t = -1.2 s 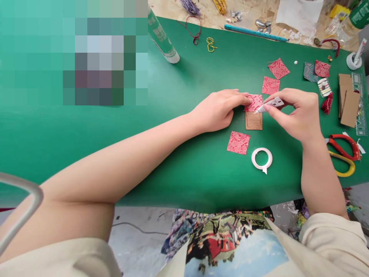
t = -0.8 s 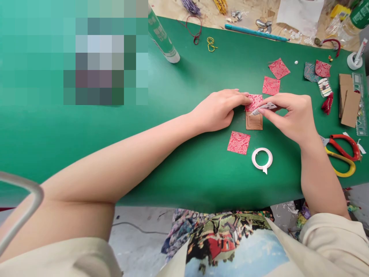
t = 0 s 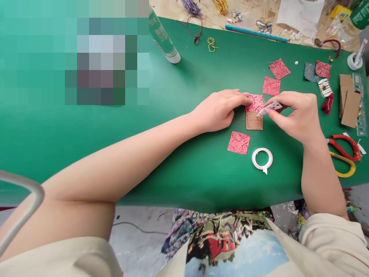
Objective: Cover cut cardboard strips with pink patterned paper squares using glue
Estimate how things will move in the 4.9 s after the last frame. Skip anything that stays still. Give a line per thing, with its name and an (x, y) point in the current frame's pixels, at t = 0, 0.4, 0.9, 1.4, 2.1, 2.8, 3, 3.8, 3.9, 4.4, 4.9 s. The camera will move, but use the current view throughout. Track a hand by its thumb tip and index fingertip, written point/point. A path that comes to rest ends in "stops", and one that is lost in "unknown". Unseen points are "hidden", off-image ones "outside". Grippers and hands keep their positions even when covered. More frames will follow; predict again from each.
small white glue tube: (271, 108) (276, 104) (302, 84) (307, 107) (302, 104) stops
pink patterned square: (239, 143) (239, 143) (239, 143) (239, 143) (239, 143) (239, 143) (239, 143) (241, 146) (241, 146) (245, 125) (255, 123)
left hand: (230, 110)/(251, 106) (229, 110)/(252, 105) (230, 111)/(251, 104) (229, 110)/(251, 106) (229, 111)/(251, 105) (229, 112)/(251, 106) (229, 111)/(251, 104) (225, 107)/(249, 89) (225, 107)/(248, 88) (224, 102)/(244, 83) (232, 97)/(240, 88)
right hand: (266, 109)/(264, 113) (270, 105)/(268, 108) (297, 82)/(311, 85) (299, 113)/(300, 108) (295, 108)/(297, 106) (254, 133)/(257, 133) (247, 138)/(246, 136) (251, 139)/(252, 143) (249, 139)/(250, 144) (249, 124)/(255, 115) (256, 116)/(263, 98)

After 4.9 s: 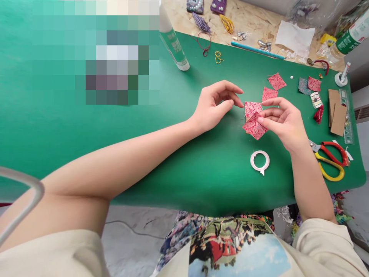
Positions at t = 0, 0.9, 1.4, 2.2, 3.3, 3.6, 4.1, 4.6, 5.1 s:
left hand: (234, 103)/(241, 96) (250, 122)/(253, 112) (250, 111)/(251, 106) (248, 110)/(248, 103) (246, 125)/(248, 128) (245, 124)/(248, 128) (240, 125)/(254, 129) (243, 121)/(249, 131) (241, 126)/(246, 129)
right hand: (255, 120)/(262, 106) (251, 118)/(258, 107) (254, 126)/(253, 124) (254, 120)/(251, 115) (258, 123)/(256, 123) (262, 125)/(251, 123) (266, 135)/(252, 132) (256, 133)/(253, 138) (260, 127)/(255, 134)

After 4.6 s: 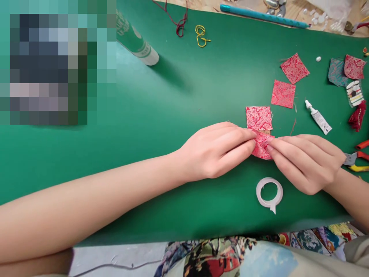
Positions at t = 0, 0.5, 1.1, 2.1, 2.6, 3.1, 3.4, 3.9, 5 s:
left hand: (247, 147)/(257, 153) (244, 152)/(253, 149) (246, 144)/(253, 149) (248, 145)/(250, 147) (245, 145)/(248, 148) (246, 147)/(255, 147) (248, 144)/(258, 139) (239, 141)/(255, 135) (239, 139)/(259, 132)
right hand: (266, 153)/(263, 158) (272, 144)/(265, 151) (274, 144)/(274, 150) (271, 142)/(270, 148) (272, 144)/(271, 149) (273, 143)/(270, 147) (279, 153)/(263, 138) (276, 154)/(263, 134) (275, 150)/(258, 137)

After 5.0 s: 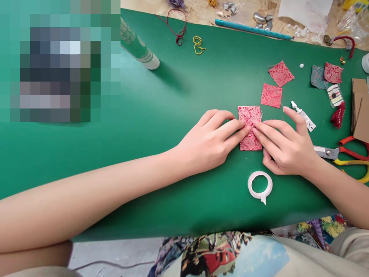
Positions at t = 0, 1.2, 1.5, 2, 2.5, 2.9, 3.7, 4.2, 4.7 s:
brown cardboard strip: (362, 119) (362, 119) (362, 119) (367, 120) (341, 111) (254, 142) (251, 138) (251, 137) (253, 140)
left hand: (232, 136)/(251, 130) (227, 134)/(252, 128) (226, 138)/(253, 128) (229, 137)/(252, 127) (238, 137)/(253, 117) (236, 150)/(251, 139) (236, 146)/(245, 138) (236, 147)/(246, 139) (234, 146)/(247, 132)
right hand: (264, 146)/(250, 134) (366, 114)/outside (350, 122)/outside (349, 125)/outside (335, 129)/(343, 101) (261, 149)/(256, 137) (265, 146)/(256, 138) (267, 142)/(257, 139) (270, 144)/(257, 134)

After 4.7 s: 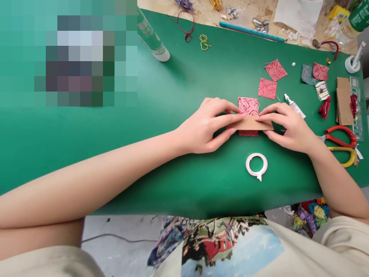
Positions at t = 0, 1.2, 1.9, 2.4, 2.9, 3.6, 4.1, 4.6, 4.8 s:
brown cardboard strip: (250, 123) (249, 122) (251, 114) (252, 116) (260, 99) (251, 103) (252, 104) (254, 100) (255, 110)
left hand: (233, 130)/(245, 119) (232, 131)/(242, 124) (235, 122)/(244, 117) (237, 124)/(245, 120) (240, 102)/(253, 100) (238, 113)/(244, 108) (238, 107)/(241, 113) (237, 101)/(247, 101) (236, 113)/(246, 110)
right hand: (265, 130)/(253, 122) (266, 128)/(254, 122) (267, 121)/(255, 119) (265, 129)/(259, 123) (271, 106)/(264, 102) (261, 116)/(256, 108) (264, 111)/(262, 119) (266, 110)/(257, 99) (266, 118)/(256, 103)

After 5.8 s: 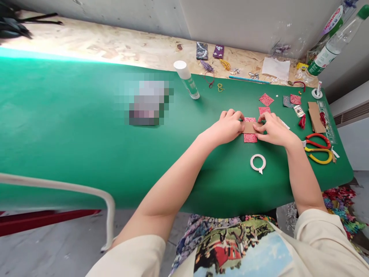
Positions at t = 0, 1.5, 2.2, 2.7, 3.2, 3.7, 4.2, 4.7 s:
brown cardboard strip: (250, 128) (250, 132) (251, 137) (251, 137) (249, 124) stops
left hand: (242, 129)/(240, 134) (239, 135)/(243, 134) (237, 141)/(240, 140) (240, 139)/(241, 141) (239, 129)/(244, 123) (241, 125)/(243, 126) (239, 128)/(243, 125) (239, 128)/(245, 126)
right hand: (255, 133)/(255, 135) (258, 136)/(253, 130) (257, 141)/(253, 133) (258, 141)/(252, 132) (260, 130)/(254, 123) stops

